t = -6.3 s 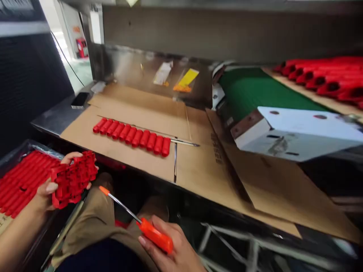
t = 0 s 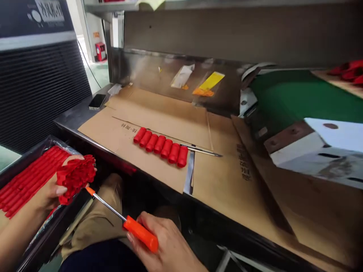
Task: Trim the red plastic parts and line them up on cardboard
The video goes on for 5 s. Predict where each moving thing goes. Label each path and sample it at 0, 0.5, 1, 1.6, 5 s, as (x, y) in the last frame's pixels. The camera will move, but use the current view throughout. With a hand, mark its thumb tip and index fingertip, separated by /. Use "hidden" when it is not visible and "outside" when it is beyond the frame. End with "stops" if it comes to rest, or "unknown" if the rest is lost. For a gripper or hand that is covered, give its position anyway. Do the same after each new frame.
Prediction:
orange air blow gun: (138, 232) (98, 214) (94, 197) (90, 218) hidden
bunch of four red plastic parts: (77, 178) (47, 195) (38, 198) (24, 203) (35, 230)
left hand: (62, 183)/(82, 157) (28, 211)/(50, 174) unknown
right hand: (130, 235)/(140, 241) (91, 220)/(105, 227) (89, 206)/(101, 212) (86, 224)/(99, 231) unknown

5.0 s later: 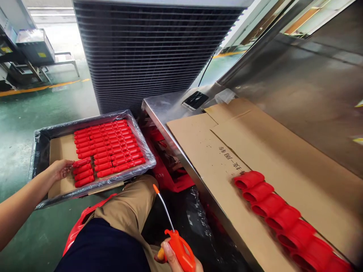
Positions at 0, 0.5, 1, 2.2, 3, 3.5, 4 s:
orange air blow gun: hidden hidden outside outside (153, 238) (148, 197) (140, 205)
bunch of four red plastic parts: (267, 200) (267, 200) (267, 200) (278, 214) (102, 168) (80, 165) hidden
left hand: (75, 160)/(74, 164) (89, 184)/(86, 169) unknown

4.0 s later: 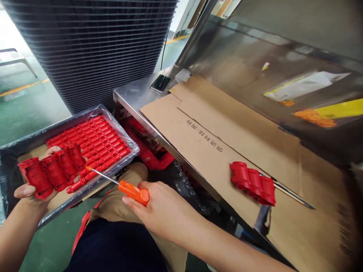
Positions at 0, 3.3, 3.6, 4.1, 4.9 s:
orange air blow gun: (131, 192) outside outside outside outside
bunch of three red plastic parts: (253, 183) (253, 183) (244, 186) (246, 182) (112, 165)
right hand: (125, 196)/(141, 206) (168, 249)/(170, 257) (181, 262)/(182, 260) outside (167, 246)/(180, 260)

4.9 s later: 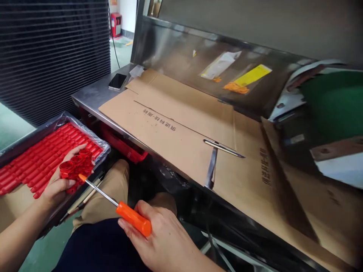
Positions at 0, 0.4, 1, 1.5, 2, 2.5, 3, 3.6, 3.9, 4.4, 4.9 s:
orange air blow gun: (131, 217) (104, 176) (96, 188) (80, 203) (107, 185) outside outside stops
bunch of three red plastic parts: (77, 166) (55, 167) (46, 165) (51, 163) (52, 165) (90, 176) (136, 188) (121, 191) (117, 188) (109, 182) (116, 194)
trimming knife with pale handle: (223, 148) (223, 148) (223, 148) (223, 148) (223, 148) (223, 148) (223, 148) (223, 148) (223, 148) (258, 138) (171, 258)
left hand: (74, 179)/(83, 147) (44, 177)/(59, 142) (38, 169)/(57, 135) (47, 172)/(58, 139) (34, 171)/(48, 142) unknown
right hand: (121, 220)/(137, 229) (112, 190)/(126, 201) (107, 202)/(125, 209) (94, 215)/(113, 217) (122, 200)/(128, 202) outside (259, 228)/(247, 234) (120, 203)/(121, 200) (202, 151)/(196, 153) (234, 152)/(232, 148) (132, 232)/(125, 220)

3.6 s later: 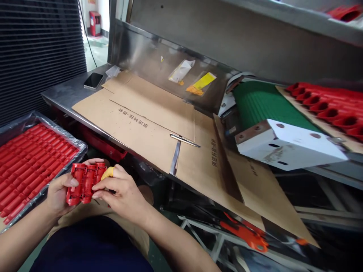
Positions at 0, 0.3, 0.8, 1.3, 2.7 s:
bunch of three red plastic parts: (86, 182) (83, 180) (76, 175) (79, 182) (82, 183)
trimming knife with pale handle: (185, 141) (185, 141) (199, 128) (133, 230) (137, 232)
right hand: (88, 194)/(89, 191) (161, 142)/(158, 143) (183, 140)/(182, 137) (97, 215)/(92, 207) (103, 211)/(96, 203)

